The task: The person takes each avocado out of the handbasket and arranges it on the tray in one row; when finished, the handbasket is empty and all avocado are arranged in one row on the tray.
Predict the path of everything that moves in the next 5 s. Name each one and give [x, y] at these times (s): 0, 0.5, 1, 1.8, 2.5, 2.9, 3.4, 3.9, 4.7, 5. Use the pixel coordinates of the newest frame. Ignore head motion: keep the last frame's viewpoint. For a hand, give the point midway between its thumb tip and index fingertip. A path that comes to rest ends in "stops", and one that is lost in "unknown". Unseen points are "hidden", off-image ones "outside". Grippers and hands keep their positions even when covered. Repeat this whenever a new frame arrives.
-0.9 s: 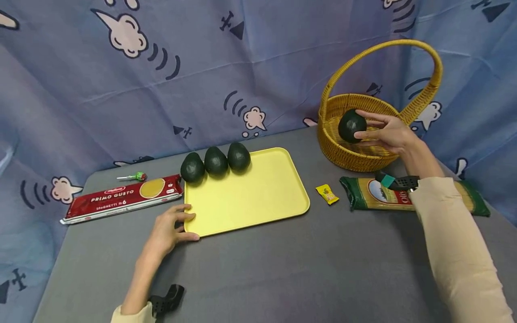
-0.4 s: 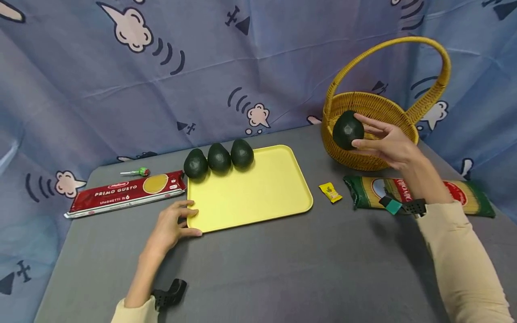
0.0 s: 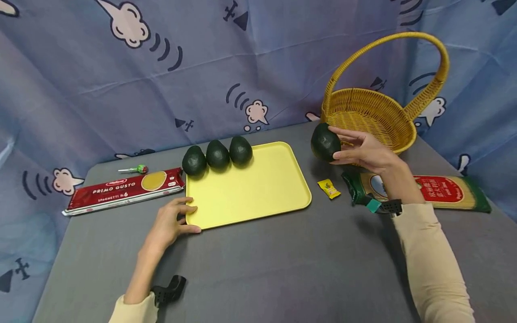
dark green avocado: [326, 143] [297, 148] [281, 145] [271, 145] [264, 146] stops
right hand: [338, 141] [310, 147] [293, 143] [281, 143] stops

